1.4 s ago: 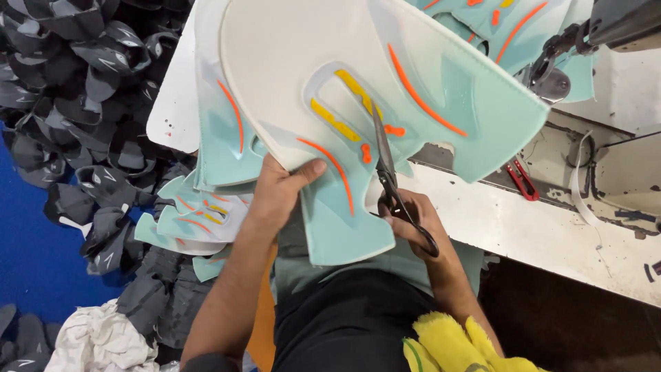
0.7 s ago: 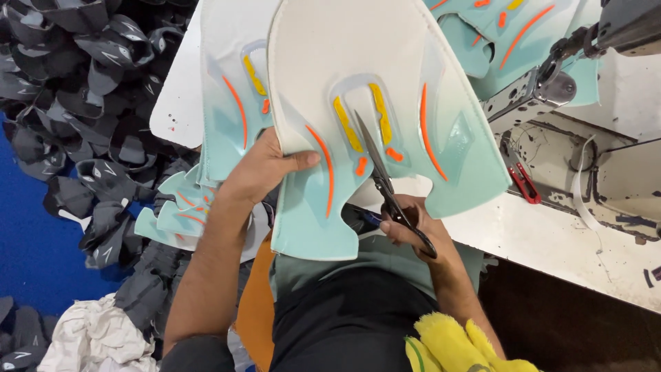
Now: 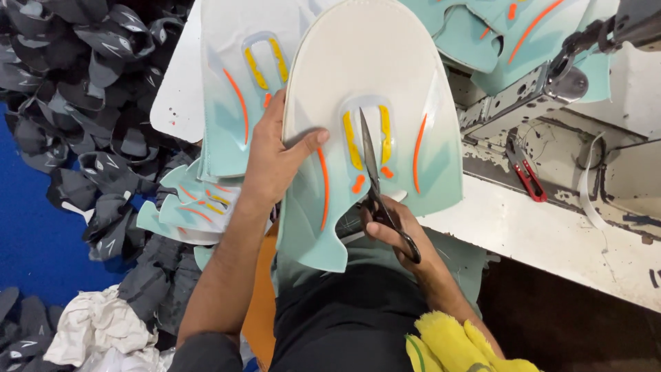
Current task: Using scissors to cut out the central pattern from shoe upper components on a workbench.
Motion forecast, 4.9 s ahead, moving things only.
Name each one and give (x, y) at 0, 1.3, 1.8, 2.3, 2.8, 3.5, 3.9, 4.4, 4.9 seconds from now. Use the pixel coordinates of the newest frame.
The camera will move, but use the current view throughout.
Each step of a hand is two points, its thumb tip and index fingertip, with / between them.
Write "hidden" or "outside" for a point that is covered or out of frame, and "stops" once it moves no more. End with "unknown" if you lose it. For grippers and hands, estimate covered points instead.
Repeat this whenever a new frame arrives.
large black-handled scissors: (375, 190) (376, 198) (365, 134) (360, 118) (363, 118) (369, 115) (375, 132) (388, 137) (386, 140)
mint and white shoe upper: (367, 134) (363, 170) (377, 149) (382, 137) (392, 131) (406, 104) (394, 114) (386, 122) (388, 145)
left hand: (330, 133)/(313, 89) (327, 140)/(319, 112) (327, 152)/(315, 119) (313, 157)/(303, 130) (314, 161)/(300, 132) (326, 157)/(313, 124) (339, 157)/(328, 123) (334, 143)/(322, 116) (342, 161)/(334, 137)
right hand: (370, 229)/(369, 223) (368, 228)/(360, 215) (374, 216)/(379, 190) (361, 213)/(360, 211) (362, 216)/(356, 208) (373, 214)/(369, 204) (379, 204)/(378, 193) (375, 220)/(373, 216) (385, 201)/(380, 176)

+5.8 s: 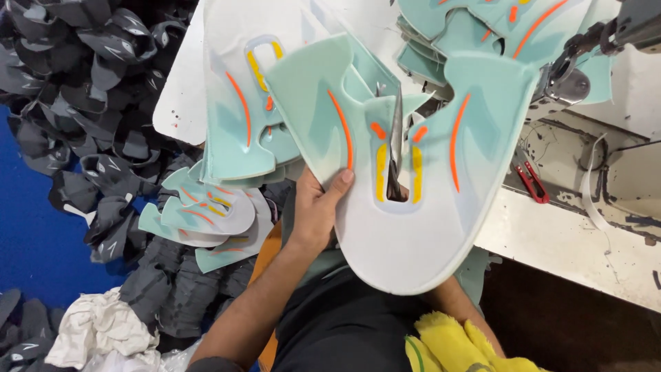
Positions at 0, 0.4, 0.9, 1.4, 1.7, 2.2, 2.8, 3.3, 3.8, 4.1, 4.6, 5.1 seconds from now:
large black-handled scissors: (396, 155) (400, 159) (392, 150) (400, 151) (389, 195) (406, 166) (409, 169) (389, 233) (379, 154) (388, 163) (393, 183) (389, 189)
mint and white shoe upper: (398, 170) (395, 183) (371, 186) (378, 190) (271, 140) (177, 203) (192, 204) stops
mint and white shoe upper: (253, 70) (253, 70) (253, 70) (253, 70) (253, 70) (253, 70) (290, 62) (326, 62) (350, 85) (361, 94) (378, 116) (384, 131)
left hand: (350, 172)/(346, 154) (346, 173)/(344, 153) (332, 160)/(337, 129) (341, 167)/(349, 142) (202, 153)/(182, 133) (150, 218)/(127, 236) (264, 106)/(206, 86) (301, 141)/(287, 117) (327, 153)/(319, 135) (337, 161)/(332, 140) (331, 160)/(333, 145) (328, 157)/(332, 136)
right hand: (400, 197)/(384, 179) (399, 198)/(387, 180) (401, 197)/(397, 179) (398, 200)/(400, 178) (382, 203)/(389, 200) (391, 195)/(391, 203) (391, 199)/(390, 208) (368, 233)/(359, 208) (370, 219)/(370, 208) (384, 216)/(384, 197) (389, 227)/(389, 223) (387, 231)/(389, 226)

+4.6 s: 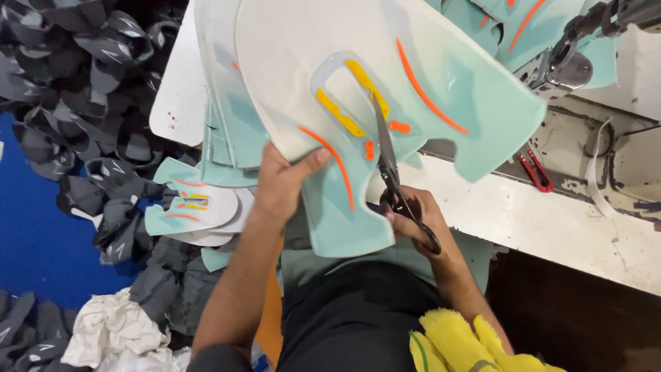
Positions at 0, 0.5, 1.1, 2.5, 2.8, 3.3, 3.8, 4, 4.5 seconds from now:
large black-handled scissors: (389, 174) (386, 180) (375, 182) (374, 165) (362, 124) (352, 115) (354, 127) (355, 137) (359, 132)
mint and white shoe upper: (356, 101) (365, 115) (362, 132) (366, 155) (377, 146) (374, 124) (374, 126) (375, 135) (349, 118)
left hand: (325, 152)/(327, 137) (321, 150)/(325, 128) (323, 128)/(300, 83) (334, 136)/(322, 104) (310, 140)/(313, 121) (301, 144)/(292, 121) (301, 139)/(289, 109) (310, 149)/(298, 118) (319, 151)/(312, 127)
right hand: (386, 217)/(387, 214) (385, 222)/(387, 217) (370, 221)/(367, 216) (366, 216)/(366, 198) (366, 209)/(361, 199) (360, 211)/(357, 210) (367, 216)/(365, 211) (368, 223)/(366, 216) (376, 214)/(371, 205)

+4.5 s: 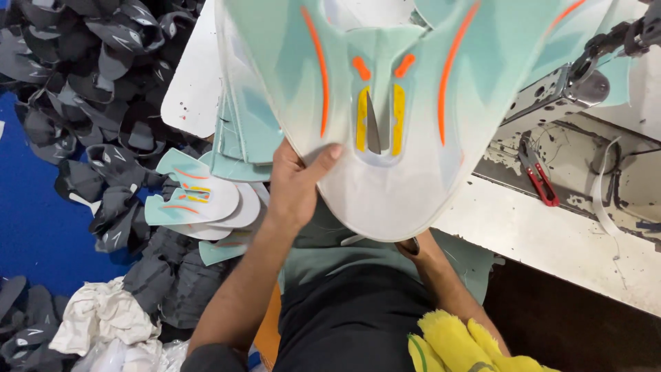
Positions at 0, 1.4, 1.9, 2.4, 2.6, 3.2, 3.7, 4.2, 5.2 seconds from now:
large black-handled scissors: (373, 132) (395, 146) (398, 150) (396, 138) (395, 144) (384, 139) (410, 160) (410, 162) (383, 137)
mint and white shoe upper: (380, 119) (402, 155) (400, 171) (378, 176) (375, 179) (380, 176) (113, 146) (205, 185) (205, 185)
mint and white shoe upper: (246, 88) (246, 88) (246, 88) (246, 88) (246, 88) (246, 88) (246, 88) (246, 88) (319, 39)
left hand: (337, 149)/(331, 125) (353, 162)/(351, 146) (352, 166)/(351, 151) (336, 153)/(346, 133) (334, 152)/(344, 135) (322, 151)/(320, 122) (119, 179)/(91, 189) (267, 79)/(208, 45) (314, 117)/(295, 89)
right hand: (384, 216)/(379, 207) (395, 195)/(382, 175) (399, 198)/(392, 182) (409, 208)/(404, 195) (402, 206)/(398, 192) (400, 207)/(398, 193) (393, 191)/(397, 200) (393, 194)/(394, 202) (372, 212)/(361, 193)

